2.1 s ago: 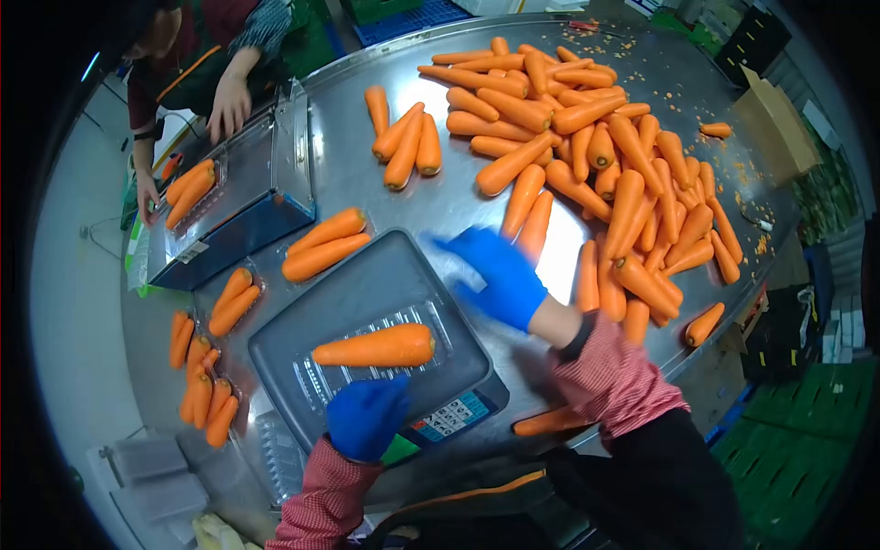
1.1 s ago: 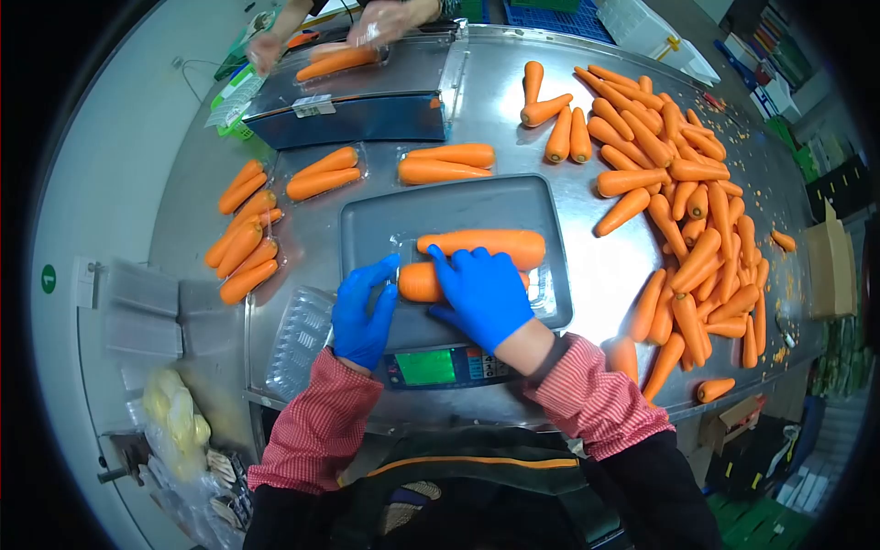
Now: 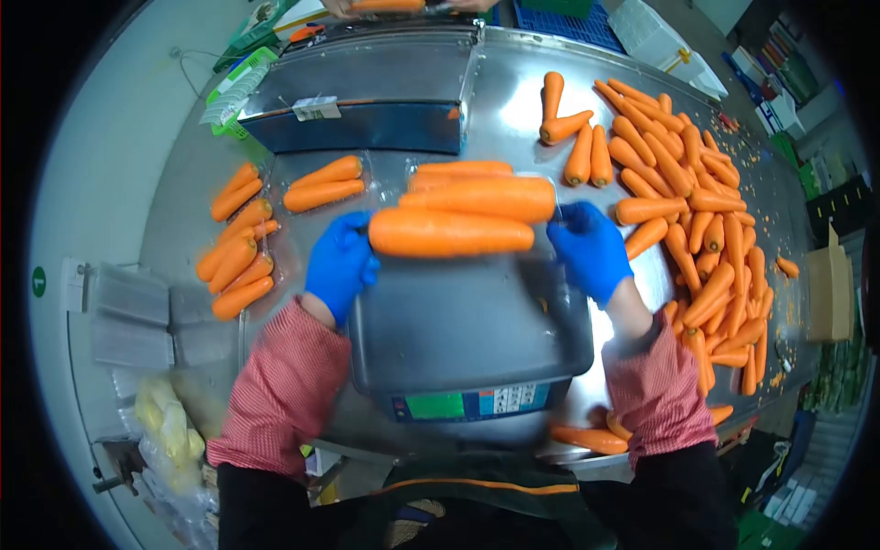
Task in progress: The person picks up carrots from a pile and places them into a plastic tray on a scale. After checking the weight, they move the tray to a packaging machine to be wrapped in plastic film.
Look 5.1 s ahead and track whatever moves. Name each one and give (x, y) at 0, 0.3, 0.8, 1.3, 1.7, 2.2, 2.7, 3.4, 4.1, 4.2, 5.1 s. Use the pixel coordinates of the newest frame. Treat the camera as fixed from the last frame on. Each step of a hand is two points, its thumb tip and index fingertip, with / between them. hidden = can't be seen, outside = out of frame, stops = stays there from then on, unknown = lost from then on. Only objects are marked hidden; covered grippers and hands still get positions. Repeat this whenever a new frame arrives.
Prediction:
orange carrot: (481, 198) (435, 65) (442, 56) stops
orange carrot: (451, 234) (399, 89) (400, 77) stops
orange carrot: (650, 209) (650, 209) (633, 209) (629, 246) (653, 317) (511, 300) (513, 310) (511, 324) (501, 335) stops
orange carrot: (645, 238) (645, 238) (645, 238) (645, 238) (645, 238) (645, 238) (617, 208) (661, 274) (520, 299) (519, 298) (497, 300)
clear plastic tray: (462, 220) (412, 85) (418, 69) stops
clear plastic tray: hidden hidden hidden (309, 352) (300, 347) (379, 335) (501, 313) (495, 315) (484, 324) stops
left hand: (369, 241)/(372, 219) (336, 111)/(337, 113) (311, 279)/(303, 266) (319, 377)/(317, 376) (292, 370)/(291, 366) (503, 357)/(513, 346) (462, 327)/(473, 280) (452, 351)/(464, 313) (406, 360)/(402, 321) (383, 356)/(374, 318) (399, 330)/(392, 305)
right hand: (554, 226)/(555, 218) (478, 89)/(478, 90) (635, 209)/(640, 182) (614, 257)/(639, 253) (661, 299)/(661, 294) (498, 331)/(503, 257) (610, 209)/(605, 197) (688, 254)/(650, 234) (571, 276)/(556, 245) (595, 283)/(590, 252) (565, 320)/(562, 299)

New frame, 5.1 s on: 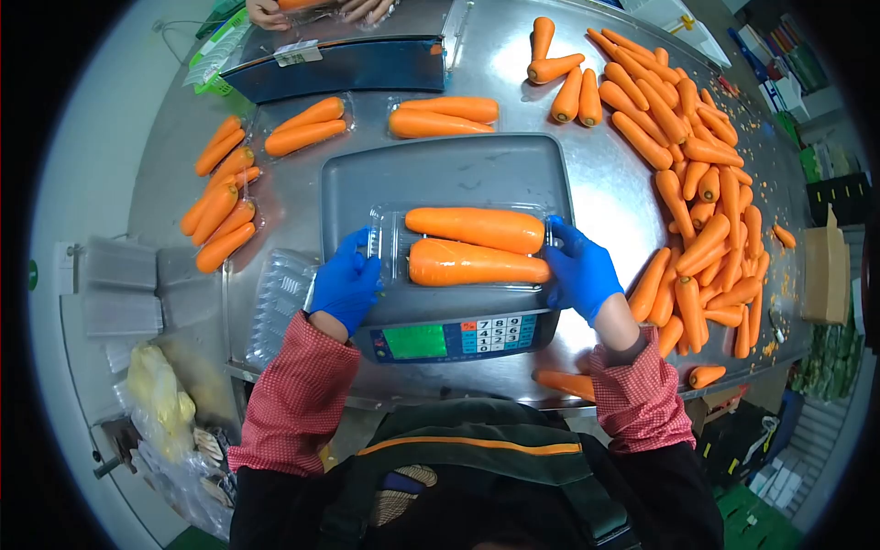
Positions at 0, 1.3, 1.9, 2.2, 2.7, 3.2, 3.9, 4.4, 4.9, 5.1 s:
orange carrot: (476, 264) (393, 5) stops
orange carrot: (477, 227) outside stops
orange carrot: (590, 98) (590, 99) (616, 191) (618, 209) (479, 233) (471, 231) stops
orange carrot: (674, 202) (674, 202) (674, 202) (674, 202) (674, 202) (673, 193) (599, 215) (574, 246) (504, 248) (434, 272)
clear plastic tray: (461, 247) (376, 6) stops
clear plastic tray: hidden hidden (287, 297) (265, 289) (443, 251) (459, 247) stops
left hand: (375, 260)/(369, 236) (300, 263)/(289, 252) (302, 315)/(300, 322) (264, 307)/(261, 301) (493, 293)/(509, 282) (455, 275)/(473, 253) (402, 286)/(412, 267) (399, 316)/(404, 301) (364, 317)/(373, 306) (376, 324)/(382, 311)
right hand: (549, 249)/(547, 229) (586, 112)/(608, 105) (618, 223)/(662, 183) (622, 248)/(651, 209) (530, 237)/(529, 182) (640, 161)/(663, 154) (634, 145)/(648, 131) (557, 261)/(572, 246) (528, 284)/(542, 228) (471, 292)/(470, 236)

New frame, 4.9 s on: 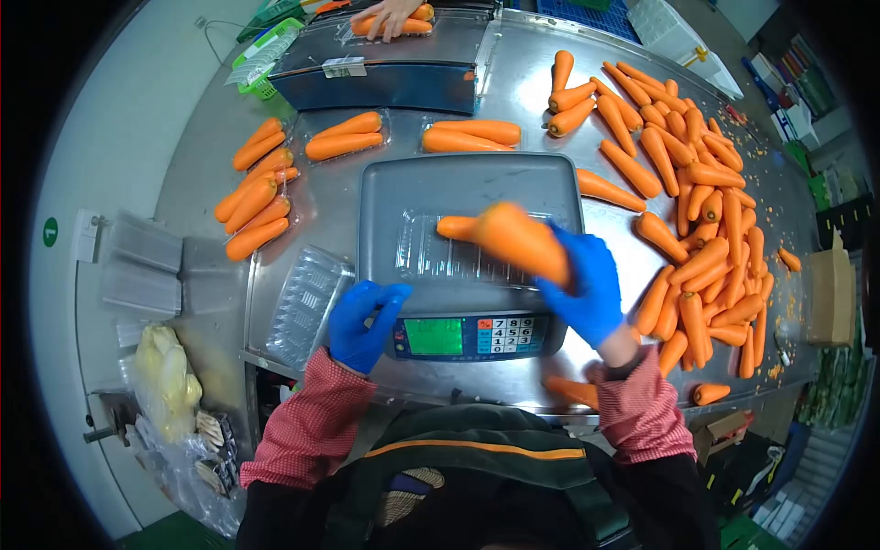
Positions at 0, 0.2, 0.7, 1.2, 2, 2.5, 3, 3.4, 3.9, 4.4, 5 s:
orange carrot: (467, 228) (467, 228) (497, 236) (479, 242) (487, 183) (473, 68) (442, 36) (452, 17) stops
orange carrot: (523, 242) (461, 261) (461, 262) (462, 265) (457, 202) (447, 86) (422, 54) (429, 33) stops
orange carrot: (610, 191) (610, 191) (610, 191) (610, 191) (610, 191) (610, 191) (610, 191) (600, 149) (599, 179) (628, 235) (580, 195)
clear plastic tray: (467, 249) (467, 249) (467, 249) (475, 252) (469, 199) (456, 88) (428, 53) (438, 29) stops
clear plastic tray: hidden hidden hidden hidden hidden hidden hidden hidden (310, 289) (310, 290) (436, 216)
left hand: (393, 299)/(403, 289) (404, 306)/(411, 294) (376, 262)/(378, 240) (407, 258)/(398, 221) (388, 219)/(390, 193) (385, 105)/(384, 97) (368, 69)/(370, 66) (341, 111)/(345, 113) (327, 314)/(322, 308) (318, 307)/(316, 315) (432, 270)/(440, 249)
right hand: (542, 278)/(555, 227) (492, 282)/(494, 229) (543, 249)/(548, 200) (546, 265)/(514, 229) (553, 200)/(552, 180) (533, 81)/(528, 73) (499, 44)/(498, 42) (604, 163)/(616, 151) (605, 199)/(622, 198) (646, 243)/(614, 265) (595, 246)/(591, 261)

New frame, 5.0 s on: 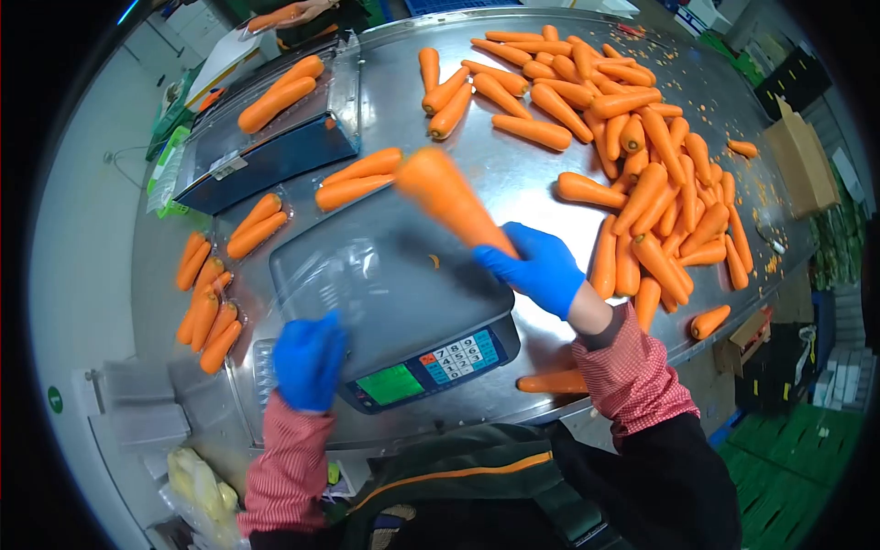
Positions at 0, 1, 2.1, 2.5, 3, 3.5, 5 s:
orange carrot: (454, 202) (394, 273) (385, 269) (381, 269) (313, 163) (282, 106) (276, 100)
orange carrot: (591, 191) (520, 147) (423, 292) (405, 296) (334, 170) (300, 104) (300, 96)
orange carrot: (451, 111) (451, 111) (451, 111) (451, 111) (451, 111) (451, 111) (553, 232)
clear plastic tray: (327, 286) (400, 279) (393, 283) (387, 282) (324, 175) (295, 113) (290, 101)
left hand: (339, 340)/(334, 319) (344, 309)/(329, 270) (309, 327)/(302, 308) (326, 322)/(319, 303) (270, 238)/(270, 226) (250, 160)/(252, 159) (279, 402)/(279, 400)
right hand: (480, 252)/(494, 263) (506, 147)/(512, 89) (477, 256)/(478, 236) (464, 257)/(465, 244) (392, 128)/(392, 127) (348, 75)/(351, 77) (572, 233)/(533, 224)

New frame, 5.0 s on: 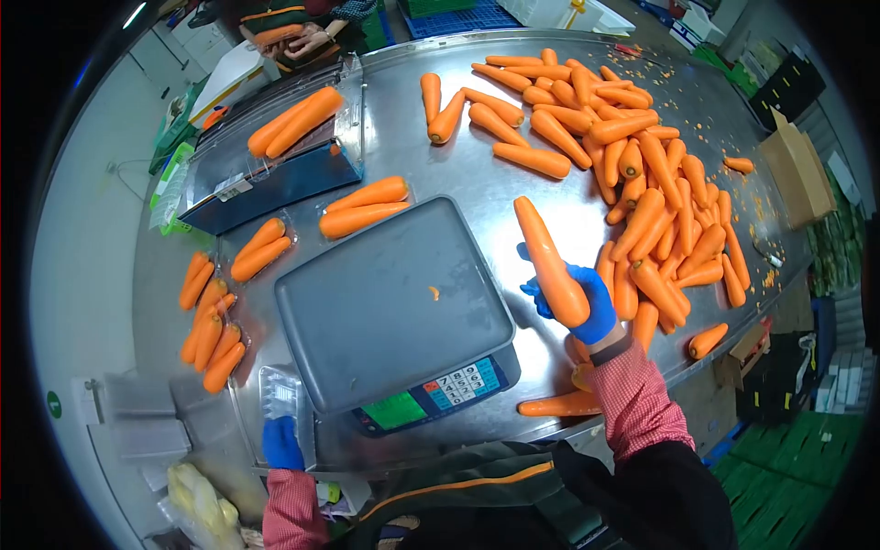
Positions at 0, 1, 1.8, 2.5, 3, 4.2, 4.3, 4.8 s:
orange carrot: (553, 264) (399, 285) (399, 285) (399, 285) (395, 280) (371, 169) stops
orange carrot: (533, 159) (518, 151) (371, 311) (386, 316) (391, 308) (349, 183) stops
orange carrot: (447, 117) (447, 117) (447, 117) (447, 117) (447, 117) (446, 113) (449, 111) (494, 182)
clear plastic tray: (283, 401) (393, 296) (390, 301) (390, 301) (391, 296) (356, 180) stops
left hand: (283, 424)/(283, 422) (382, 340)/(387, 314) (400, 337)/(375, 287) (290, 361)/(275, 338) (338, 332)/(329, 317) (285, 216)/(285, 212) (268, 235)/(267, 231) (306, 409)/(300, 411)
right hand: (571, 267)/(534, 257) (526, 160)/(539, 128) (448, 327)/(440, 275) (496, 294)/(489, 278) (463, 281)/(470, 262) (429, 114)/(465, 97) (426, 119)/(464, 103) (503, 215)/(520, 174)

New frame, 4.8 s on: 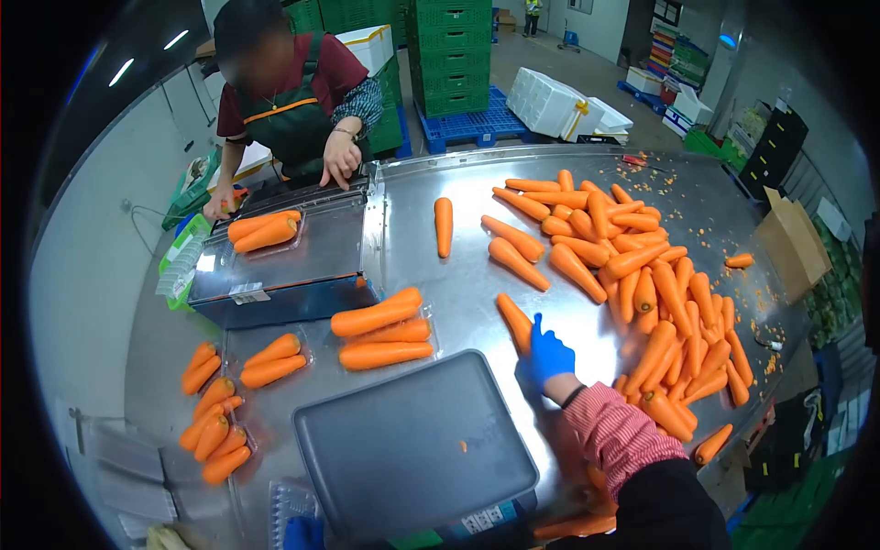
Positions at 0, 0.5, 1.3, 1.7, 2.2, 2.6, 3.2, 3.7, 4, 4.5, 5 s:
orange carrot: (516, 323) (560, 388) (438, 443) (438, 443) (438, 443) (438, 443) (438, 443) (405, 402) (334, 262) (328, 230) (328, 230)
orange carrot: (517, 264) (517, 264) (517, 264) (508, 260) (503, 370) (419, 480) (428, 475) (386, 429) (318, 293) (311, 257) (311, 257)
orange carrot: (443, 225) (443, 225) (443, 225) (443, 225) (443, 225) (443, 225) (443, 225) (443, 225) (443, 225) (467, 222) (465, 248)
clear plastic tray: (293, 511) (289, 506) (428, 459) (431, 456) (431, 456) (431, 456) (431, 456) (397, 417) (328, 281) (320, 246) (320, 246)
left hand: (319, 525)/(312, 525) (300, 521)/(297, 526) (465, 501)/(469, 479) (434, 500)/(440, 482) (416, 518)/(418, 503) (403, 543)/(402, 531) (365, 498)/(353, 482) (328, 446)/(322, 426) (267, 319)/(269, 310) (266, 372)/(271, 367) (315, 530)/(311, 530)
right hand: (524, 359)/(542, 317) (572, 405)/(560, 405) (487, 410)/(467, 370) (508, 278)/(525, 264) (537, 393)/(519, 375) (464, 483)/(439, 466) (506, 439)/(510, 414) (466, 403)/(469, 390) (388, 273)/(388, 268) (449, 244)/(484, 225) (490, 254)/(497, 216)

